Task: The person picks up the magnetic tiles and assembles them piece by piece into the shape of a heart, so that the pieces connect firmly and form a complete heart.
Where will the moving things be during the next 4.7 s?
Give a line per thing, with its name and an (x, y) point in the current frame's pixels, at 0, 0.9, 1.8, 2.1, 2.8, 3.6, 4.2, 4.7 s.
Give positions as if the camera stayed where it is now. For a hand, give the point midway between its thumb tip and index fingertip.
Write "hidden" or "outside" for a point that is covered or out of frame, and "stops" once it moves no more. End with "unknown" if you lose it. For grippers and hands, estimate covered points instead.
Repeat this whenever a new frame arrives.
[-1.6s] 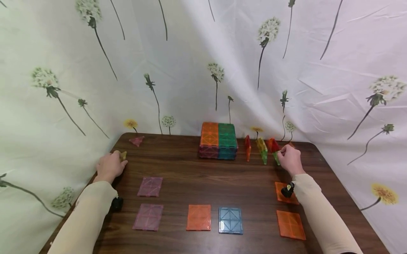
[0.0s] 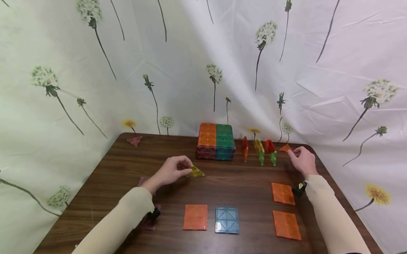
yellow triangle tile: (196, 172) (205, 178) (205, 178) (205, 178) (205, 178) (206, 178) (205, 178) (210, 174)
orange triangle tile: (286, 148) (286, 148) (286, 152) (283, 153) (286, 158) (291, 158) (246, 167) (224, 172)
left hand: (183, 168) (194, 175) (194, 175) (194, 175) (195, 175) (195, 174) (195, 174) (202, 171)
right hand: (283, 152) (285, 150) (279, 154) (278, 155) (278, 160) (281, 157) (239, 169) (220, 172)

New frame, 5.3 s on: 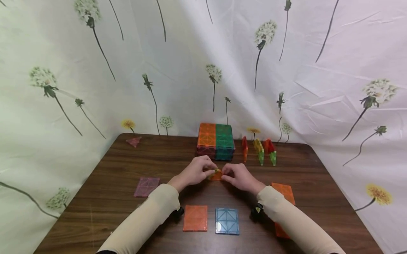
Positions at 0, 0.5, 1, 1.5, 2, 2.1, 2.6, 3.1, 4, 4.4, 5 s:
purple triangle tile: (134, 142) (134, 142) (134, 142) (134, 142) (137, 141) (137, 141) (135, 148) (151, 150) (202, 175) stops
left hand: (208, 171) (204, 166) (166, 149) (133, 142) (131, 144) (131, 145) (129, 149) (145, 148) (190, 173) (193, 171) (187, 171)

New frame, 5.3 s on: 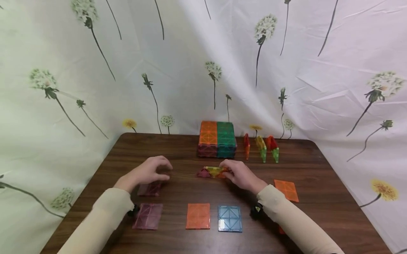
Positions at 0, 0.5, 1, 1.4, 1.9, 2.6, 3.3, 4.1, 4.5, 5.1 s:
purple triangle tile: (204, 174) (206, 172) (207, 170) (208, 169) (209, 171) (208, 171) (210, 169) stops
purple square tile: (150, 188) (153, 183) (168, 174) (190, 172) (200, 171) stops
left hand: (164, 174) (150, 184) (166, 174) (186, 170) (195, 169) (194, 172) (198, 172) stops
right hand: (213, 171) (214, 169) (216, 167) (216, 167) (215, 167) (214, 168) (214, 167) (240, 146) (242, 147) (245, 147)

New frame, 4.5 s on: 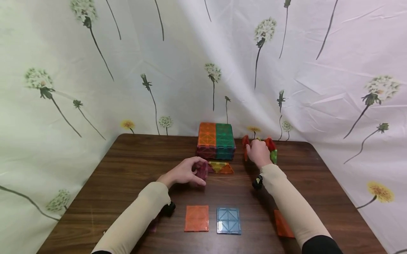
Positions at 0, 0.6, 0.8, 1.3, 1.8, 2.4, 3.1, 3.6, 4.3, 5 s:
orange and red trapezoid of tiles: (246, 146) (246, 147) (248, 146) (252, 146) (247, 155) (232, 178) (219, 182) stops
orange square tile: (284, 193) (284, 193) (284, 193) (284, 193) (284, 193) (284, 193) (284, 193) (284, 193) (282, 193) (256, 177)
right hand: (241, 148) (244, 149) (245, 147) (250, 148) (248, 159) (234, 178) (219, 181) (222, 179) (267, 194) (246, 173)

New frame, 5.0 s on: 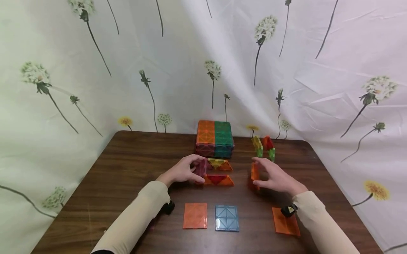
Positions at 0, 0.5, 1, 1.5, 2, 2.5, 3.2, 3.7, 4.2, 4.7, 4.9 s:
purple square tile: hidden hidden hidden hidden (148, 219) (148, 219) (148, 214) (153, 196) (193, 167) (218, 167) (218, 167)
orange square tile: (255, 175) (235, 171) (231, 171) stops
left hand: (197, 169) (197, 169) (197, 168) (197, 169) (191, 168) (159, 190) (145, 212) (149, 196) (188, 164) (212, 165) (213, 165)
right hand: (244, 171) (225, 168) (222, 168) (222, 172) stops

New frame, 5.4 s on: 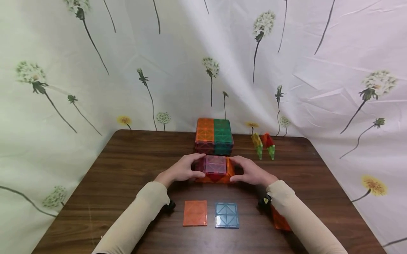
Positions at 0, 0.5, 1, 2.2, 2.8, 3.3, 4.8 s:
yellow triangle tile: hidden hidden hidden (216, 154) (215, 151) (216, 151) (196, 149)
orange triangle tile: hidden hidden hidden (224, 152) (223, 149) (224, 149) (205, 151)
purple triangle tile: hidden hidden hidden (208, 151) (207, 148) (207, 148) (194, 141)
purple square tile: (200, 166) (200, 167) (201, 162) (201, 157) (200, 154) hidden hidden
purple square tile: (216, 164) (215, 165) (217, 162) (216, 166) (215, 162) (216, 163) (190, 159)
orange square tile: (230, 168) (230, 168) (231, 163) (230, 157) (228, 157) (228, 157) (207, 163)
left hand: (197, 164) (197, 165) (198, 161) (200, 155) (199, 152) (200, 151) (189, 152)
right hand: (220, 168) (220, 169) (221, 164) (218, 154) (218, 151) (219, 147) (225, 142)

